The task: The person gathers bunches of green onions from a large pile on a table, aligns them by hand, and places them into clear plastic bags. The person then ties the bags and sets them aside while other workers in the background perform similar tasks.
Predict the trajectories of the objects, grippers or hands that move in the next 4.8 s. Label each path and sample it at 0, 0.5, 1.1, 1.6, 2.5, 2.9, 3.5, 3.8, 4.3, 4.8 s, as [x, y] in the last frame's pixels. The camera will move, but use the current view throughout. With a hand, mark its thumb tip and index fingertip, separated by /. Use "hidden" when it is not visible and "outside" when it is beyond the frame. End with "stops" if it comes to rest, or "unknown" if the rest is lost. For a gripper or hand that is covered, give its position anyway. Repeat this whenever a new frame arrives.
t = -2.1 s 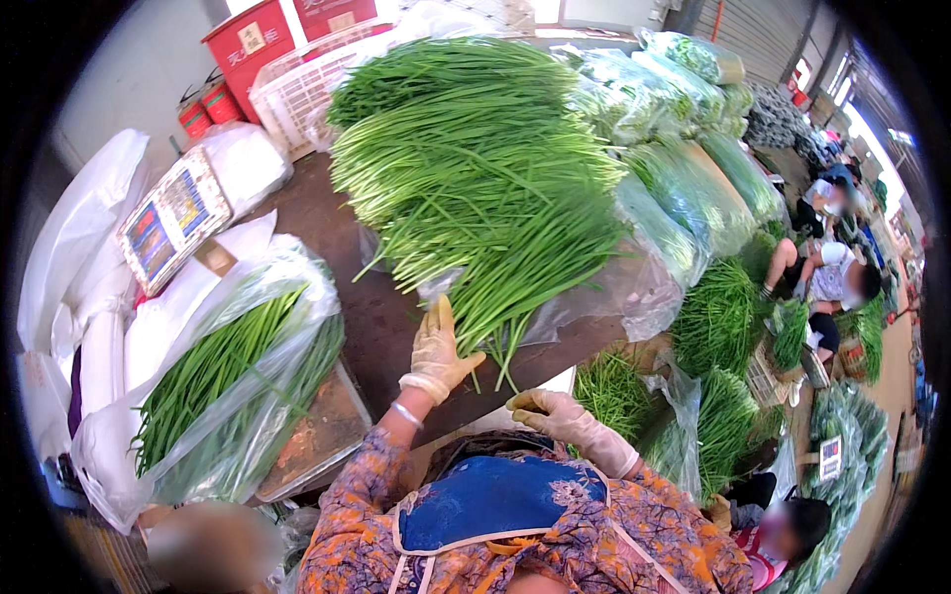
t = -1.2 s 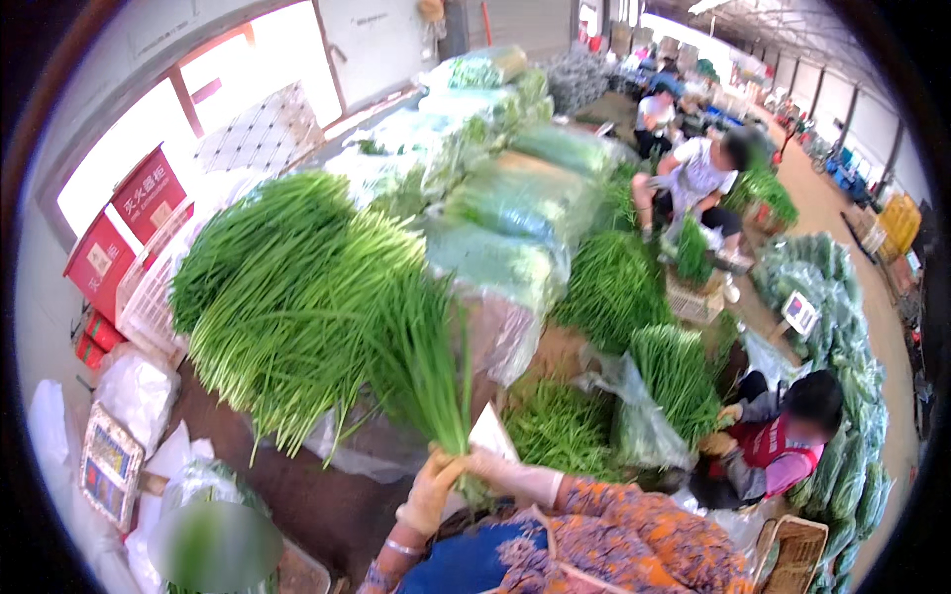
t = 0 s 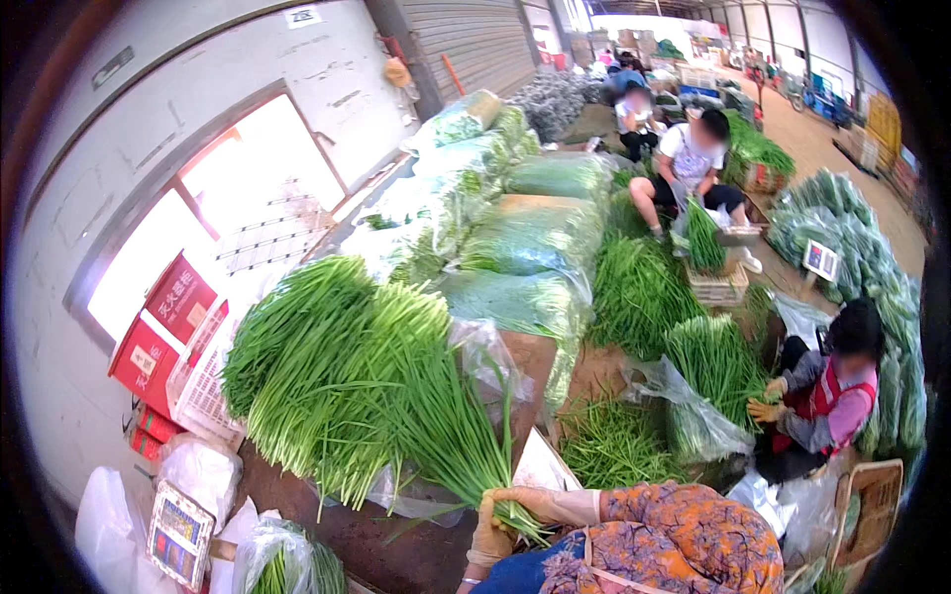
bunch of green onions: [453, 438] [442, 431] [467, 442] [474, 456] [473, 441] [501, 423] [486, 390] [381, 395] outside outside
clear plastic bag of green onions: [282, 561] [282, 561] [282, 561] [282, 561] [282, 561] [282, 561] [282, 561] [282, 561] outside outside
left hand: [481, 505]/[497, 501] [490, 516]/[499, 507] [512, 509]/[532, 500] [517, 514]/[534, 512] [534, 508]/[533, 498] [537, 510]/[517, 499] [477, 510]/[467, 494] outside/[307, 584] unknown
right hand: [490, 496]/[485, 512] [490, 514]/[488, 500] [520, 507]/[515, 514] [531, 523]/[544, 522] [507, 476]/[517, 478] [505, 496]/[511, 482] [500, 440]/[497, 441] [385, 386]/[379, 386] outside/[249, 586] outside/[265, 583]

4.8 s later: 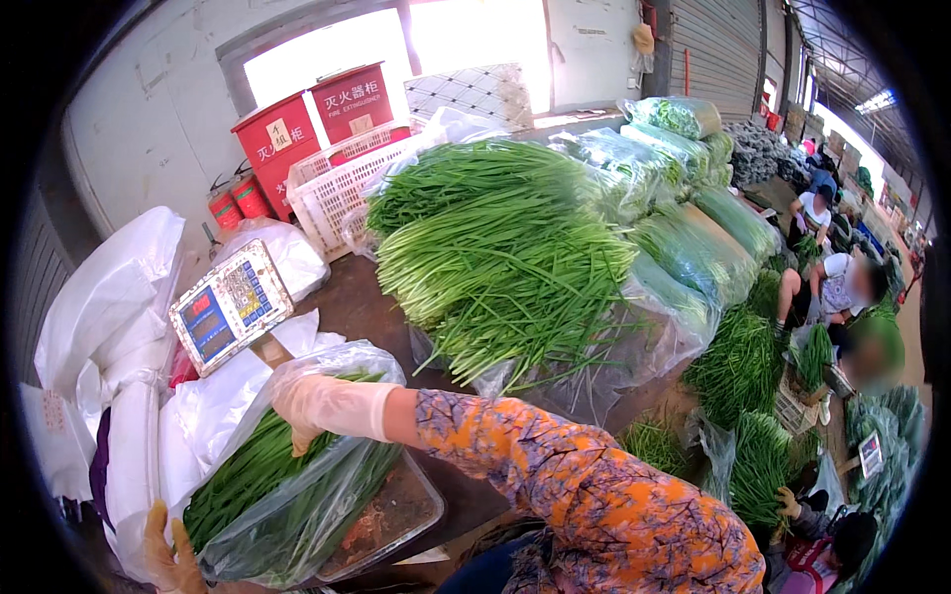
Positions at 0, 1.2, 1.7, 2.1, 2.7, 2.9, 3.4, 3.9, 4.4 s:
bunch of green onions: [260, 468] [286, 459] stops
large heap of green onions: [498, 252] [498, 252] [498, 252] [498, 252] [498, 252] [498, 252] [498, 252] [543, 260] [533, 265]
clear plastic sheet: [580, 379] [591, 383] [625, 354] [613, 356] [606, 360] stops
left hand: [170, 522]/[155, 504] outside/[443, 555] [601, 403]/[585, 359] [562, 332]/[553, 275] [469, 232]/[469, 184] [457, 229]/[457, 184] [455, 225]/[450, 184] [453, 227]/[449, 186] [480, 229]/[475, 181]
right hand: [304, 446]/[298, 411] [595, 354]/[591, 357] [653, 398]/[646, 396] [683, 327]/[676, 321] [589, 208]/[596, 206] [577, 200]/[582, 206] [586, 222]/[584, 236] [654, 281]/[651, 294] [657, 283]/[652, 290]

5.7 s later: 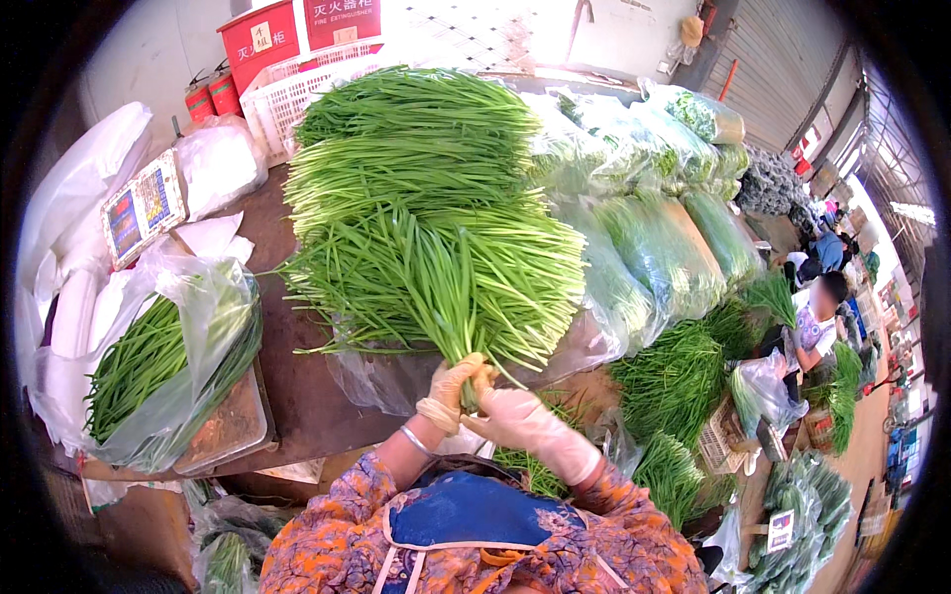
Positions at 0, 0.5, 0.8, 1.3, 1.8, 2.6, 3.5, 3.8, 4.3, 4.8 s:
bunch of green onions: [438, 304] [427, 303] [415, 301] [333, 275] [438, 231] [427, 315] [471, 336] [472, 334] [464, 330] [467, 324]
left hand: [477, 358]/[483, 357] [442, 354]/[455, 357] [428, 357]/[431, 357] [303, 349]/[360, 318] [414, 340]/[457, 343] [436, 386]/[456, 389] [454, 416]/[465, 409] [442, 401]/[467, 407] [440, 406]/[459, 411] [424, 396]/[458, 403]
right hand: [471, 415]/[478, 381] [465, 354]/[488, 279] [446, 375]/[471, 298] [466, 299]/[473, 257] [493, 341]/[512, 307] [456, 382]/[461, 396] [478, 392]/[469, 382] [474, 398]/[455, 399] [484, 408]/[477, 409] [489, 394]/[516, 365]

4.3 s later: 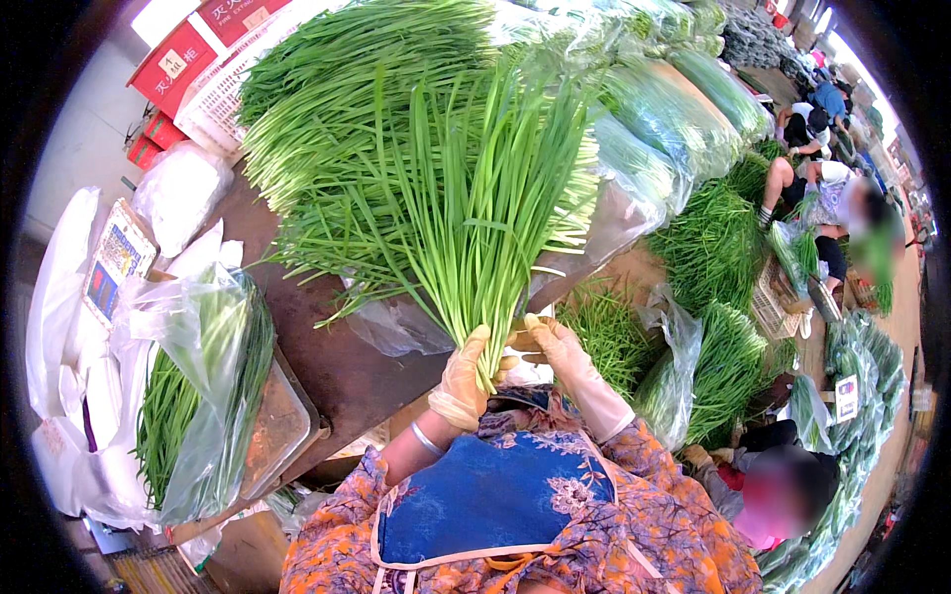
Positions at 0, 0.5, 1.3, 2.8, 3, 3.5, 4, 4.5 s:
bunch of green onions: [478, 238] [480, 230] [482, 228] [478, 229] [475, 229] [479, 232] [499, 228] [493, 230]
left hand: [479, 329]/[502, 328] [458, 323]/[498, 320] [468, 325]/[495, 310] [446, 325]/[480, 306] [447, 323]/[483, 304] [485, 333]/[501, 328] [492, 327]/[509, 324] [509, 335]/[520, 333]
right hand: [527, 317]/[520, 320] [528, 299]/[548, 258] [522, 291]/[524, 289] [501, 286]/[524, 289] [490, 304]/[520, 305] [605, 310]/[601, 306] [561, 308]/[580, 297] [517, 333]/[518, 312]

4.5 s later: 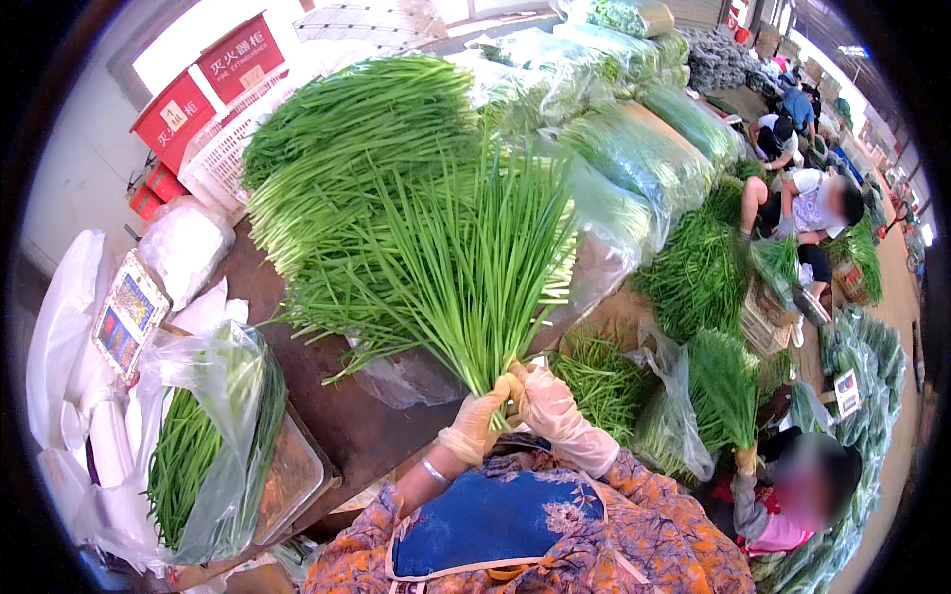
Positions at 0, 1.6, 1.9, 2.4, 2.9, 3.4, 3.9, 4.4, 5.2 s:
bunch of green onions: [483, 290] [192, 263] [77, 384] [170, 472] [175, 442] stops
thin bunch of green onions: hidden hidden hidden hidden hidden hidden [460, 258] [387, 334] [365, 379]
left hand: [505, 383]/[515, 381] [211, 457]/[191, 436] [133, 526]/[119, 514] [128, 535]/[120, 519] [239, 573]/[209, 538] [375, 499]/[381, 467] [450, 475]/[456, 449] [454, 388]/[471, 378] [421, 415]/[440, 399]
right hand: [512, 381]/[511, 362] [221, 294]/[204, 238] [163, 420]/[141, 397] [186, 417]/[161, 388] [284, 429]/[254, 406] [543, 311]/[556, 281] [546, 243]/[541, 222] [471, 381]/[476, 371] [535, 205]/[544, 177]

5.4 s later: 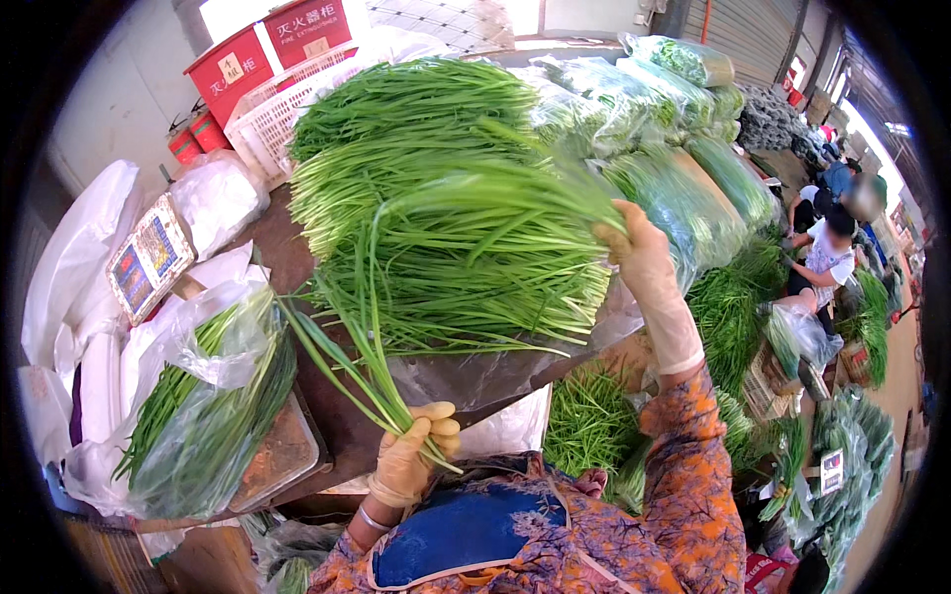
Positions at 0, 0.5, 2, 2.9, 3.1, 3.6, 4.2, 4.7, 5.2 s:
thin bunch of green onions: [371, 374] [394, 358] [437, 357] [386, 351] [388, 351] [398, 357] [374, 379] [364, 399] [373, 373]
bunch of green onions: [505, 193] [570, 168] [546, 316] [664, 348] [676, 369] [646, 383] [601, 402] stops
bunch of green onions: hidden hidden hidden hidden hidden hidden [524, 207] [524, 207] [473, 163]
left hand: [422, 422]/[443, 408] [440, 409]/[463, 399] [495, 405]/[507, 398] [430, 383]/[465, 387] [430, 387]/[463, 391] [441, 393]/[465, 391] [437, 408]/[471, 404] [425, 430]/[458, 422] [435, 399]/[471, 396]
right hand: [599, 229]/[613, 207] [604, 284]/[614, 270] [547, 404]/[537, 396] [649, 432]/[653, 425] [634, 460]/[661, 452] [576, 494]/[582, 494] [594, 247]/[588, 211] [574, 239]/[572, 186] [555, 141]/[558, 132]

